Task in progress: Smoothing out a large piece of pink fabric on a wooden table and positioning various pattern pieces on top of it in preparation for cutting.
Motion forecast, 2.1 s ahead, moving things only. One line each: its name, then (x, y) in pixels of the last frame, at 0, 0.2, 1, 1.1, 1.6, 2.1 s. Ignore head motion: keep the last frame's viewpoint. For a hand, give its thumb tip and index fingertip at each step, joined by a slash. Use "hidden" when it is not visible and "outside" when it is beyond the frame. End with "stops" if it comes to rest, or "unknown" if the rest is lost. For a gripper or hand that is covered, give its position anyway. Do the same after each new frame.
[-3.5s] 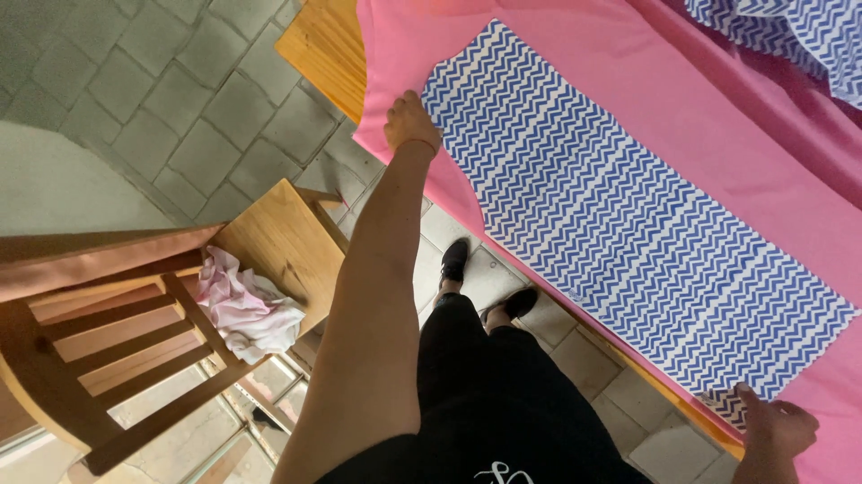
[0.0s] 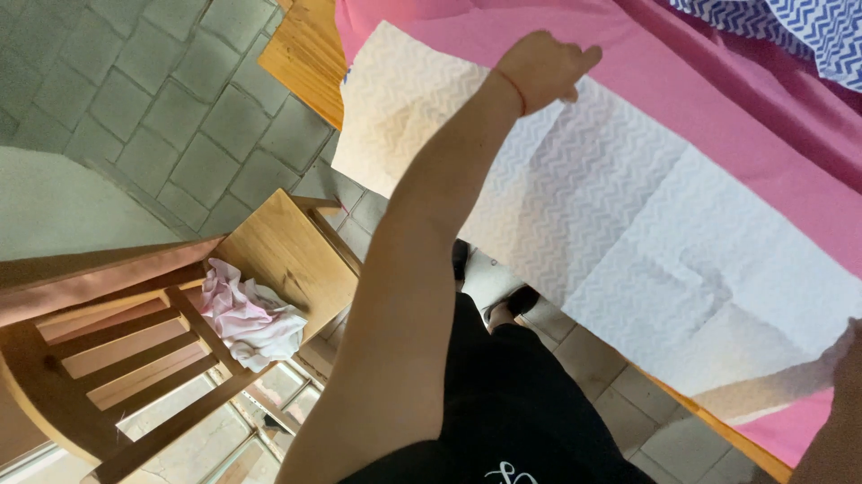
blue chevron pattern piece with white backing: (599, 229) (608, 252) (564, 230) stops
large pink fabric: (714, 114) (714, 114) (734, 114) (743, 115) (735, 108) (732, 119)
left hand: (571, 94)/(582, 63) (573, 116)/(605, 83) (567, 42)/outside (575, 33)/outside (599, 6)/outside (563, 36)/outside

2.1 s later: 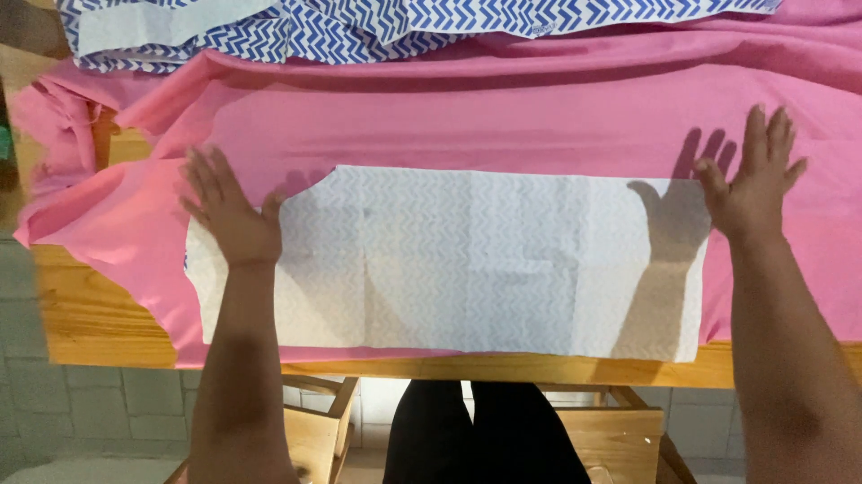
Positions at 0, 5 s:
blue chevron pattern piece with white backing: (451, 265) (444, 231)
left hand: (280, 191)/(208, 148) (201, 334)/(196, 338)

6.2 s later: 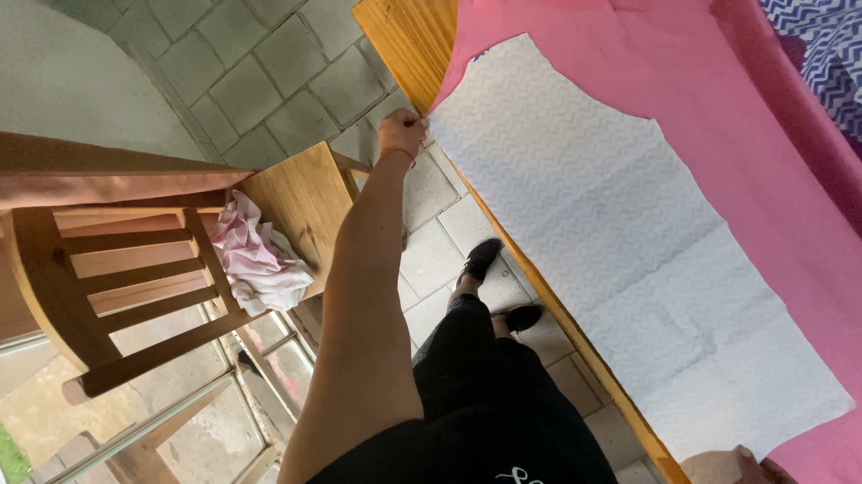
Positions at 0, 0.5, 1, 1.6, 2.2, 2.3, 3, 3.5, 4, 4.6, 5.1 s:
blue chevron pattern piece with white backing: (626, 253) (633, 251) (630, 256) (636, 274) (654, 270) (656, 270) (659, 267) (662, 257) (637, 249) (636, 233) (643, 246)
left hand: (424, 120)/(420, 128) (428, 117)/(425, 122) (420, 124)/(423, 128) (429, 112)/(430, 130) (434, 117)/(433, 136) (429, 123)/(432, 140) (432, 118)/(433, 128) (431, 116)/(433, 122) (426, 117)/(423, 121) (539, 185)/(541, 141) (578, 249)/(593, 187)
right hand: (740, 433)/(740, 456) (742, 438)/(756, 452) (735, 445)/(755, 460) (741, 457)/(762, 463) (763, 447)/(783, 457) (761, 448)/(781, 458) (754, 445)/(779, 454) (763, 446)/(785, 451) (754, 439)/(759, 448) (757, 441)/(777, 447) (760, 445)/(774, 445)

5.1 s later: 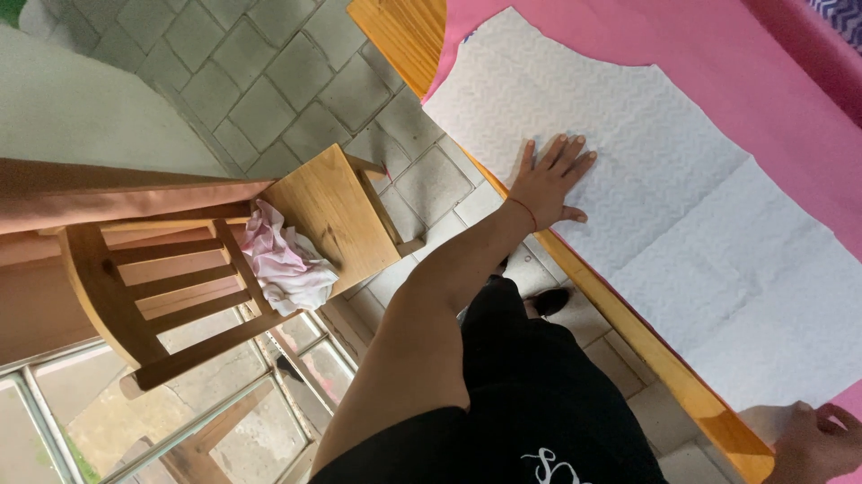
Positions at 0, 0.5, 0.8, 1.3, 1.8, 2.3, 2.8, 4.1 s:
blue chevron pattern piece with white backing: (653, 208) (656, 214) (653, 215) (665, 223) stops
left hand: (587, 219)/(594, 155) (579, 215)/(592, 153) (575, 214)/(587, 152) (575, 222)/(588, 154) (567, 213)/(582, 150) stops
right hand: (807, 406)/(822, 404) (801, 405)/(817, 409) (799, 407)/(821, 413) (781, 352)/(807, 349) (587, 231)/(639, 193) (786, 359)/(853, 364) (755, 414)/(793, 430) (772, 424)/(800, 431)

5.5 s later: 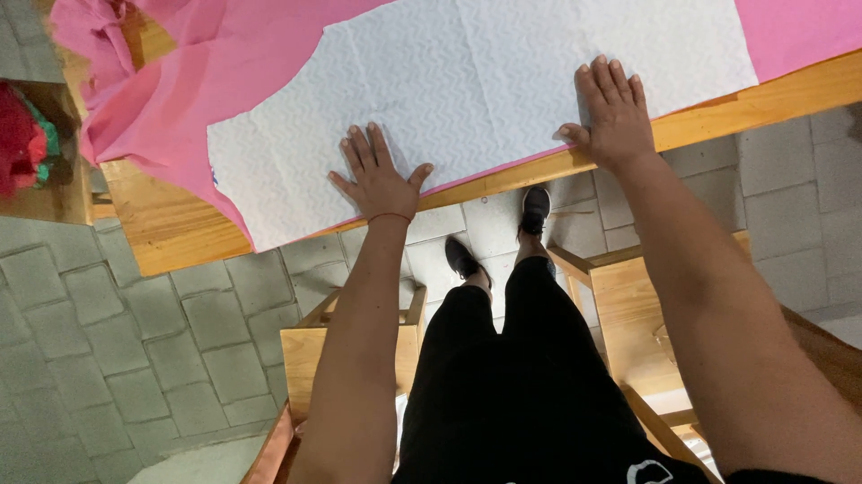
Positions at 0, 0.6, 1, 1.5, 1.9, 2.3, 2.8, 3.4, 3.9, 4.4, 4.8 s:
right hand: (559, 131)/(583, 66) (559, 132)/(584, 71) (558, 134)/(579, 76) (602, 118)/(625, 53) (637, 102)/(654, 38) (683, 75)/(732, 12) (718, 58)/(746, 19) (730, 48)/(745, 23) (730, 49)/(750, 30) (743, 52)/(757, 23) (503, 159)/(507, 92)

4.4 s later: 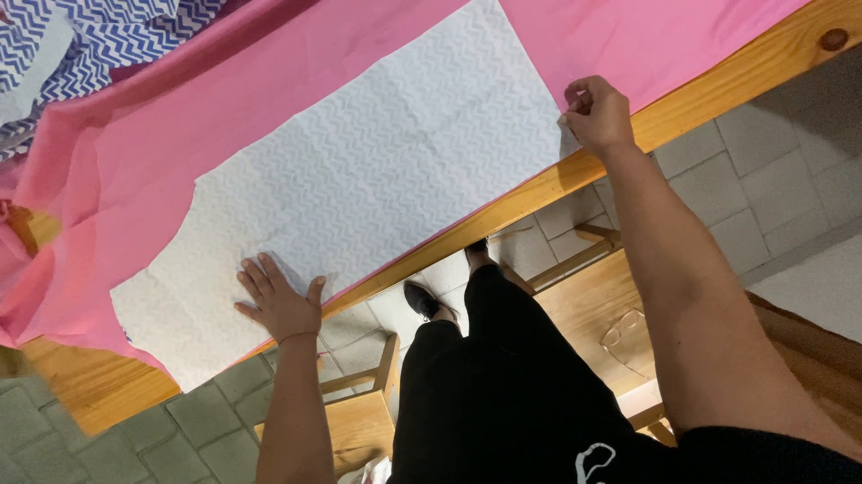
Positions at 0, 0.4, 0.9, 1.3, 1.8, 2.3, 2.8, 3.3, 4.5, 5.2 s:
left hand: (321, 273)/(257, 256) (322, 277)/(260, 257) (320, 277)/(260, 257) (319, 275)/(260, 256) (319, 274)/(259, 255) (332, 268)/(268, 248) (316, 279)/(253, 259) (257, 312)/(193, 307) (208, 273)/(145, 275) (205, 274)/(149, 277)
right hand: (564, 118)/(567, 92) (380, 259)/(368, 200) (446, 193)/(452, 125) (498, 144)/(522, 80) (405, 222)/(404, 148) (436, 193)/(433, 125) (416, 208)/(431, 134) (420, 198)/(424, 128) (425, 190)/(431, 122) (416, 192)/(439, 138)

